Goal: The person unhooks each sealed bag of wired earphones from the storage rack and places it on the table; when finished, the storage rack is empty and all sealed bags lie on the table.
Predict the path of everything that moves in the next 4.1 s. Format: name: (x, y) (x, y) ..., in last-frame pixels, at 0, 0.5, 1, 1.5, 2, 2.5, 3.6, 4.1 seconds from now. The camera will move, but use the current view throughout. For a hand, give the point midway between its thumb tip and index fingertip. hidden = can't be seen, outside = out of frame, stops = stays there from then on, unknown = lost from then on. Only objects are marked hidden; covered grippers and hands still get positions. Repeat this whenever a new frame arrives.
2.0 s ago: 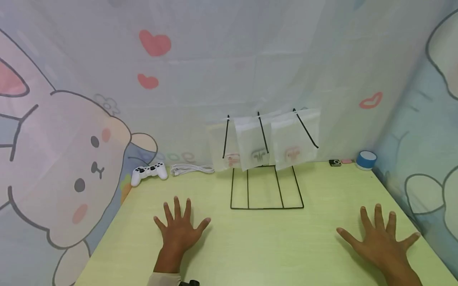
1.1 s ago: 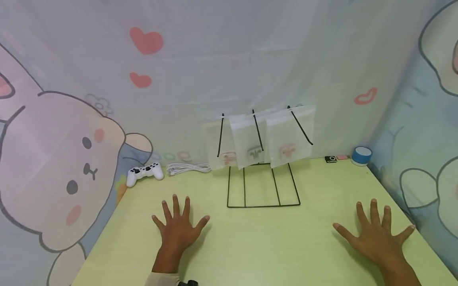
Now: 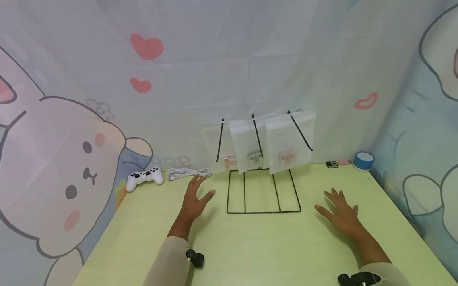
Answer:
sealed bag with pink earphones: (218, 149) (218, 149) (218, 149) (219, 149) (220, 152) (222, 158) (216, 173) (212, 183)
left hand: (210, 181) (211, 165) (217, 160) (222, 159) (223, 159) (220, 162) (214, 183) (208, 192)
right hand: (313, 195) (293, 192) (289, 198) stops

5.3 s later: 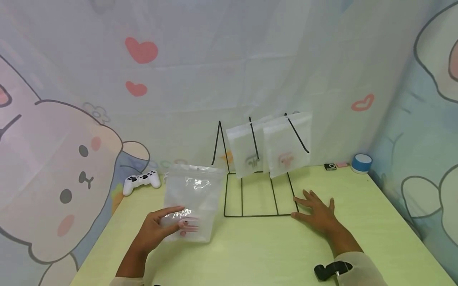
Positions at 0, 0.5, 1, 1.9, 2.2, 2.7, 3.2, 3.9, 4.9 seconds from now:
sealed bag with pink earphones: (192, 203) (195, 203) (195, 214) stops
left hand: (186, 211) (189, 206) (190, 212) (190, 210) (191, 203) (209, 188) (221, 177) (237, 169) (257, 170)

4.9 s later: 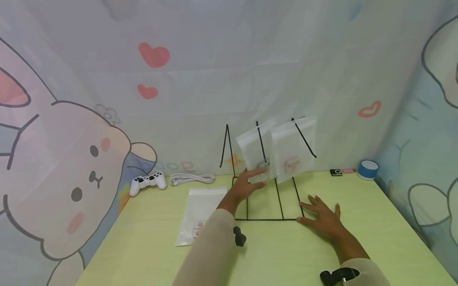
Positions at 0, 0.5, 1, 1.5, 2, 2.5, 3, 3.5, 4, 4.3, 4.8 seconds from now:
sealed bag with dark earphones: (256, 153) (256, 154) (253, 157) (251, 165) (253, 172) (253, 180) (255, 186) (258, 192) (260, 195) (260, 197) (255, 199)
left hand: (263, 174) (260, 177) (248, 178) (244, 185) (244, 192) (244, 202) (246, 210) (248, 215) (249, 219) (249, 220) (245, 219)

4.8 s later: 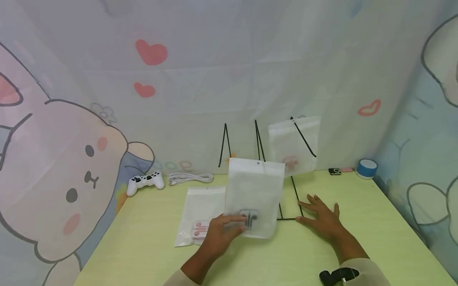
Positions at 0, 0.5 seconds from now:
sealed bag with dark earphones: (254, 199) (232, 196)
left hand: (244, 219) (226, 212)

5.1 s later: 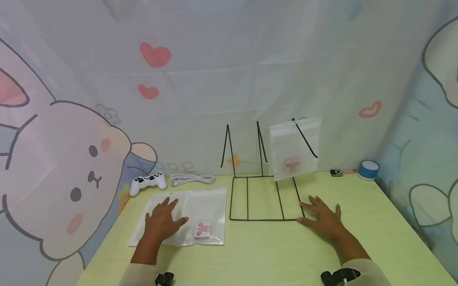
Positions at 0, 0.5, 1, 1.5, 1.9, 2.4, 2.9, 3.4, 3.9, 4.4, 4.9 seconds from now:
left hand: (184, 205) (212, 200) (237, 202) (247, 204) stops

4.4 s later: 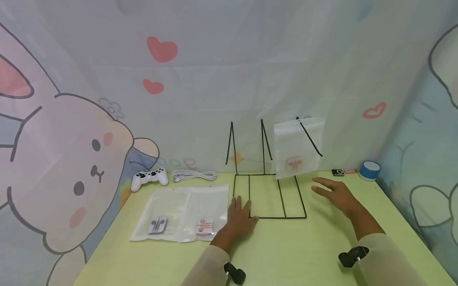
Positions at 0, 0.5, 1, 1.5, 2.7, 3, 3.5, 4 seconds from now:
right hand: (305, 180) (311, 165) (306, 159) (305, 159) (298, 164) (298, 164) (303, 164) (306, 164)

